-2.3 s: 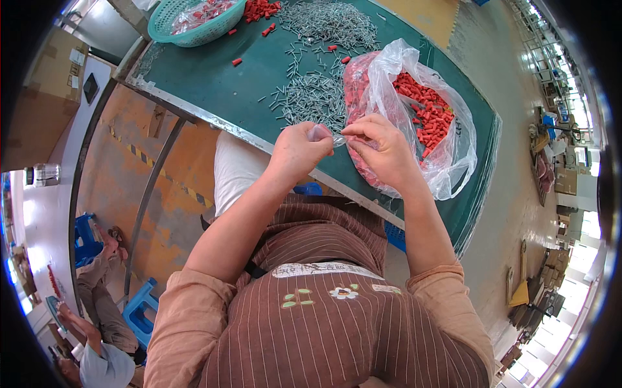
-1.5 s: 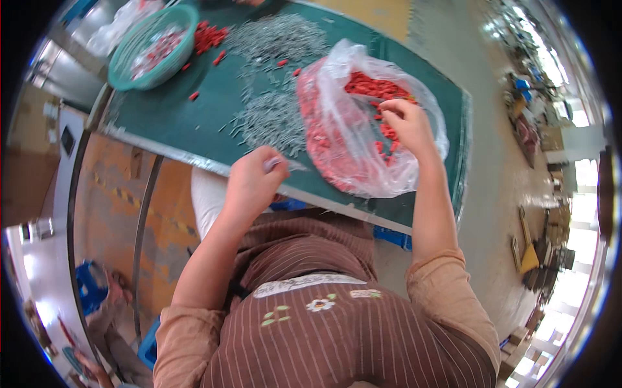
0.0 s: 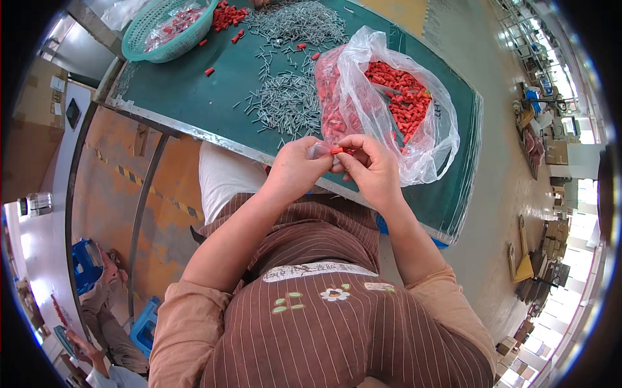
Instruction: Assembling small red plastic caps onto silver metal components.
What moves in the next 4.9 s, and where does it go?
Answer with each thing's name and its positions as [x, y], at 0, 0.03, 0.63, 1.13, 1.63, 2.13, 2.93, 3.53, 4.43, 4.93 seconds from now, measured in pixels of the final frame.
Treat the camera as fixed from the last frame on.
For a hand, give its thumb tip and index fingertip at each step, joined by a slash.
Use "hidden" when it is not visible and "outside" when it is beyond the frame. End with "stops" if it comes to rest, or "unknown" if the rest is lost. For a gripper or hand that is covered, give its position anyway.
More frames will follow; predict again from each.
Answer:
small clear zip bag: [334, 159] [334, 159] [333, 153] [332, 156] [330, 156] [338, 150] [350, 151] [350, 167] stops
bundle of empty clear zip bags: [317, 150] [317, 150] [312, 148] [314, 149] [310, 148] [319, 139] [328, 149] [325, 163] [319, 160] [318, 160]
few red plastic caps: [337, 150] [337, 150] [333, 150] [333, 153] [331, 151] [340, 147] [348, 145] [348, 174] [351, 168] [348, 166]
left hand: [334, 157]/[329, 158] [332, 157]/[329, 159] [328, 156]/[326, 157] [329, 158]/[328, 156] [329, 151]/[325, 155] [335, 151]/[332, 155] [346, 158]/[343, 153] [346, 171]/[341, 172] [348, 169]/[341, 165] [342, 164]/[342, 162]
right hand: [342, 157]/[342, 145] [343, 158]/[342, 146] [353, 150]/[347, 135] [338, 158]/[334, 138] [347, 161]/[340, 148] [354, 158]/[348, 148] [357, 159]/[360, 152] [359, 175]/[363, 168] [362, 168]/[360, 163] [366, 167]/[366, 163]

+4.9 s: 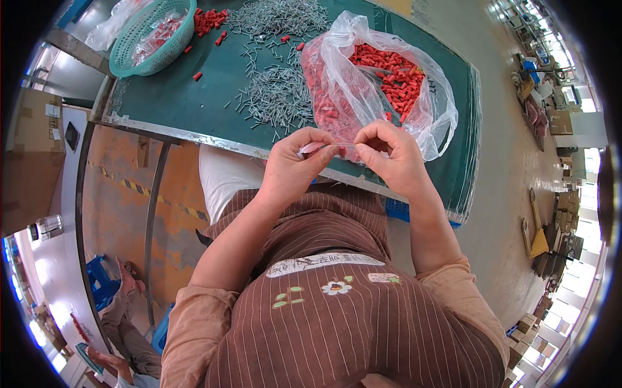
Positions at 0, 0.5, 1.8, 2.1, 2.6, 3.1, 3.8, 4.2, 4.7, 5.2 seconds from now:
small clear zip bag: hidden hidden [343, 145] [339, 146] [343, 139] [336, 156] [321, 161] [308, 167] [274, 167] [268, 162]
bundle of empty clear zip bags: [311, 148] [318, 149] [324, 150] [309, 145] [291, 143] [295, 156] [296, 166] [281, 173] [257, 177] [253, 174]
left hand: [336, 150]/[336, 148] [344, 150]/[343, 148] [348, 149]/[347, 152] [325, 141]/[336, 141] [305, 143]/[304, 154] [323, 152]/[322, 151] [317, 162]/[313, 163] [303, 164]/[301, 166] [268, 168]/[270, 173] [266, 167]/[266, 169]
right hand: [360, 150]/[360, 146] [355, 152]/[355, 146] [354, 153]/[355, 145] [350, 148]/[350, 144] [350, 136]/[347, 134] [334, 149]/[335, 146] [323, 156]/[321, 151] [323, 169]/[318, 164] [302, 130]/[296, 128] [296, 122]/[295, 121]

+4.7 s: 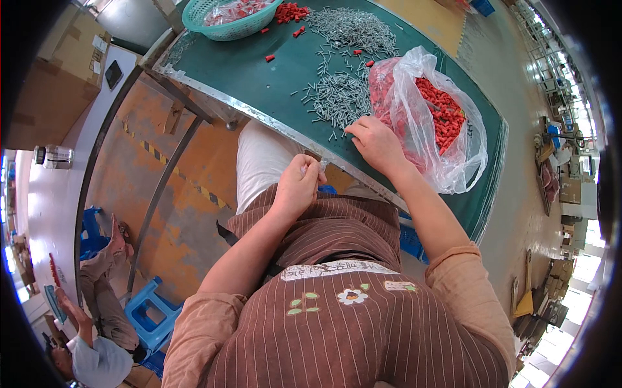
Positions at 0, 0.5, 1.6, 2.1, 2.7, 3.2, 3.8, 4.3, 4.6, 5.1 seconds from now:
small clear zip bag: [324, 164] [319, 159] [313, 158] [309, 157] [346, 141] [364, 135] [358, 141] [357, 124] [354, 124] [378, 149]
bundle of empty clear zip bags: [305, 169] [300, 166] [293, 163] [289, 162] [329, 139] [340, 133] [348, 141] [328, 110] [324, 111] [356, 140]
few silver screws: hidden hidden hidden hidden [349, 136] [364, 136] [362, 131] [360, 127] [357, 128] hidden
left hand: [318, 164]/[318, 169] [316, 162]/[314, 165] [309, 161]/[307, 161] [304, 159]/[303, 161] [348, 143]/[345, 145] [359, 138]/[355, 142] [352, 137]/[344, 134] [348, 122]/[344, 129] [345, 120]/[342, 127] [373, 144]/[368, 148]
right hand: [356, 138]/[350, 135] [350, 130]/[349, 129] [337, 134]/[340, 134] [328, 133]/[328, 133] [350, 145]/[352, 138] [377, 146]/[376, 134] [382, 152]/[383, 145] [437, 134]/[440, 128] [438, 136]/[438, 134] [388, 151]/[389, 143]

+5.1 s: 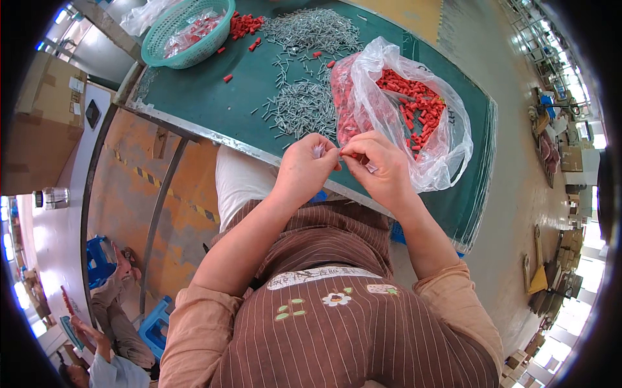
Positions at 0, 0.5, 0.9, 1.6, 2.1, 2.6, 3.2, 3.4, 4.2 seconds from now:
bundle of empty clear zip bags: [319, 150] [315, 150] [312, 151] [312, 159] [307, 160] [305, 165] hidden hidden [321, 166]
few red plastic caps: [356, 157] [342, 154] [337, 156] [347, 165] [343, 160] hidden hidden hidden hidden
left hand: [336, 152]/[333, 156] [333, 154]/[328, 159] [339, 152]/[331, 160] [337, 164]/[337, 164] [338, 159]/[337, 160] [334, 163]/[334, 163] [331, 160]/[337, 157] [333, 149]/[342, 142] [347, 162]/[348, 167]
right hand: [350, 160]/[349, 151] [348, 161]/[343, 147] [348, 165]/[345, 153] [356, 162]/[353, 156] [359, 162]/[360, 144] [350, 165]/[351, 149] [455, 172]/[458, 170] [514, 190]/[515, 187] [355, 160]/[351, 156]

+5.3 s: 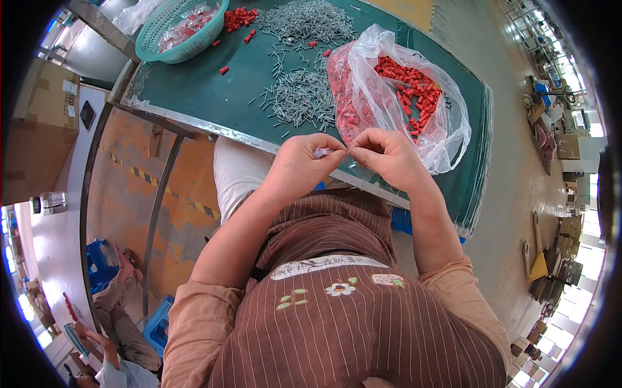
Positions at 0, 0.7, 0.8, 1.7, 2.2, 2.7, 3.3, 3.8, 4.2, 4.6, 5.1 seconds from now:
small clear zip bag: [351, 160] [339, 135] [333, 133] [298, 147] [296, 149] [301, 145] [314, 129] [316, 127] [321, 125] [300, 122] [281, 126]
bundle of empty clear zip bags: [322, 152] [326, 138] [321, 137] [282, 159] [274, 162] [278, 156] [296, 130] [304, 128] [304, 125] [276, 120] [254, 129]
few silver screws: hidden hidden hidden hidden [313, 93] [316, 93] [310, 123] [317, 126] [322, 125] hidden hidden
left hand: [342, 154]/[340, 154] [337, 144]/[331, 143] [334, 143]/[327, 143] [291, 153]/[292, 156] [285, 155]/[287, 157] [290, 149]/[291, 151] [311, 129]/[306, 134] [316, 127]/[313, 130] [316, 128]/[315, 131] [295, 125]/[293, 131] [277, 130]/[276, 137]
right hand: [356, 155]/[354, 154] [347, 136]/[348, 136] [342, 134]/[343, 135] [310, 123]/[310, 112] [315, 95]/[312, 90] [322, 88]/[318, 89] [316, 116]/[310, 116] [323, 125]/[319, 123] [333, 121]/[324, 117] [332, 132]/[326, 130] [315, 150]/[317, 147]

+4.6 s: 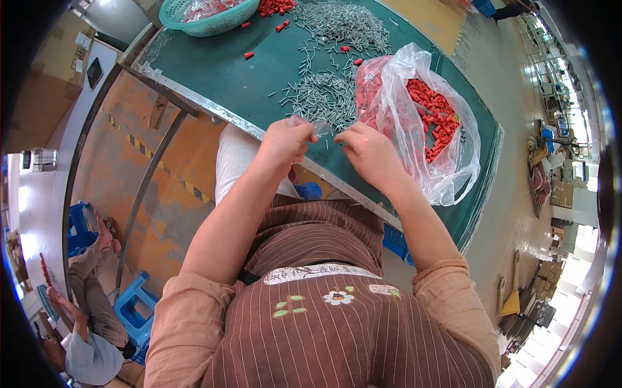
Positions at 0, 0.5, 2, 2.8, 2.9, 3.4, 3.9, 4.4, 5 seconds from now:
small clear zip bag: [320, 128] [300, 128] [340, 161] [343, 152] [343, 150] [354, 162] [354, 163] [353, 164] [361, 169]
bundle of empty clear zip bags: [295, 120] [271, 125] [313, 155] [320, 147] [323, 146] [341, 159] [336, 157] [335, 155] [334, 162]
few red plastic caps: hidden hidden hidden [440, 127] [426, 127] [356, 162] [357, 162] [355, 163] [364, 176]
left hand: [314, 130]/[311, 135] [295, 130]/[292, 138] [332, 157]/[329, 159] [335, 148]/[332, 151] [336, 149]/[332, 149] [349, 159]/[342, 156] [347, 158]/[342, 157] [349, 160]/[344, 161] [357, 169]/[352, 170]
right hand: [350, 144]/[344, 141] [327, 158]/[330, 155] [422, 124]/[425, 117] [438, 130]/[437, 126] [424, 139]/[422, 133] [369, 163]/[369, 162] [371, 169]/[374, 169] [368, 172]/[365, 165] [369, 173]/[370, 168]

